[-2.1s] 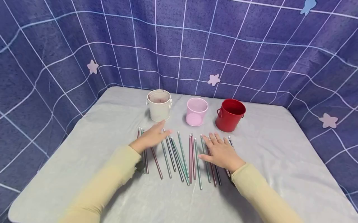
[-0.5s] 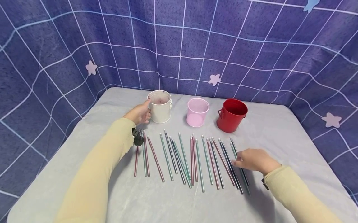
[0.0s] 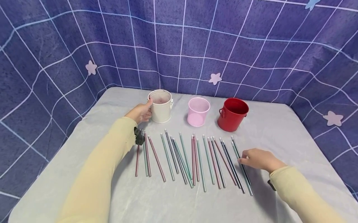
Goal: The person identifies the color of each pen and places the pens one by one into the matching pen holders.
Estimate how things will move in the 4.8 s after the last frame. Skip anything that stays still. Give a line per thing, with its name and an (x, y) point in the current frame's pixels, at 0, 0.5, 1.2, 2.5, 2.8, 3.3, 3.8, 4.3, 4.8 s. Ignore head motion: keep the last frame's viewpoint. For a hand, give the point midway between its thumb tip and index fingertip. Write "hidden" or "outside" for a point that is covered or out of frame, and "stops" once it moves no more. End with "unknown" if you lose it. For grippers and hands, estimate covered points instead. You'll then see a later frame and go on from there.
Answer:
green pencil: (242, 166) (242, 166) (241, 167) (233, 124) (233, 113) (229, 99) (221, 93) (212, 97) (207, 106)
right hand: (237, 163) (238, 163) (237, 163) (232, 126) (230, 116) (224, 102) (216, 94) (208, 98) (204, 106)

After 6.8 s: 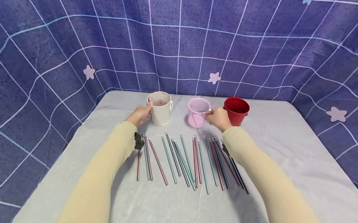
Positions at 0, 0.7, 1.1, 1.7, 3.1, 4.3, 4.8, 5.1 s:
green pencil: (210, 161) (210, 161) (211, 160) (210, 161) (209, 134) (214, 103) stops
right hand: (202, 117) (208, 151) (209, 157) (206, 159) (204, 137) (208, 110) (207, 105) (210, 105)

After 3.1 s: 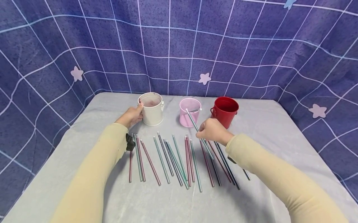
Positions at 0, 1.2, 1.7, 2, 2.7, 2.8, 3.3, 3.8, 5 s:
green pencil: (200, 133) (204, 103) (203, 100) (206, 101) (208, 99) (208, 98) (207, 100) (204, 105) (196, 111)
right hand: (196, 136) (199, 109) (198, 105) (200, 104) (203, 101) (203, 101) (203, 102) (199, 106) (195, 114)

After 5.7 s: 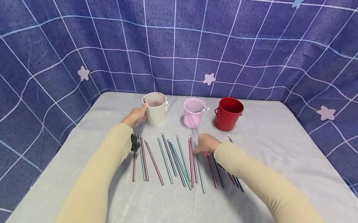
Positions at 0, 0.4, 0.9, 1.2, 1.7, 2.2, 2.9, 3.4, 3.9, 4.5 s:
green pencil: (199, 166) (199, 166) (199, 166) (199, 166) (199, 166) (199, 166) (197, 162) (200, 144) (204, 127) (208, 93)
right hand: (195, 152) (194, 155) (195, 155) (194, 155) (194, 156) (194, 155) (192, 152) (194, 136) (201, 121) (208, 91)

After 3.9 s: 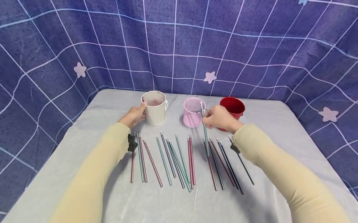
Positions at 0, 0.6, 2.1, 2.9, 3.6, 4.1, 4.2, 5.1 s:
green pencil: (205, 129) (210, 94) (210, 94) (204, 106) (202, 110) stops
right hand: (202, 122) (209, 91) (211, 91) (204, 104) (200, 108) (201, 110) (201, 111) (188, 144)

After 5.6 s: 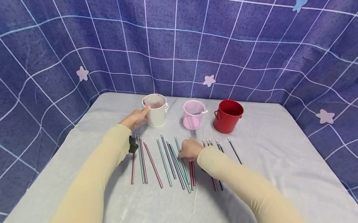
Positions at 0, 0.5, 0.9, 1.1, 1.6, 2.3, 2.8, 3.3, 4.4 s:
green pencil: (182, 160) (182, 160) (182, 160) (182, 161) (182, 160) (186, 143) (192, 112) (208, 74) (208, 91)
right hand: (179, 158) (179, 157) (179, 159) (179, 159) (179, 158) (182, 143) (189, 113) (202, 81) (202, 93)

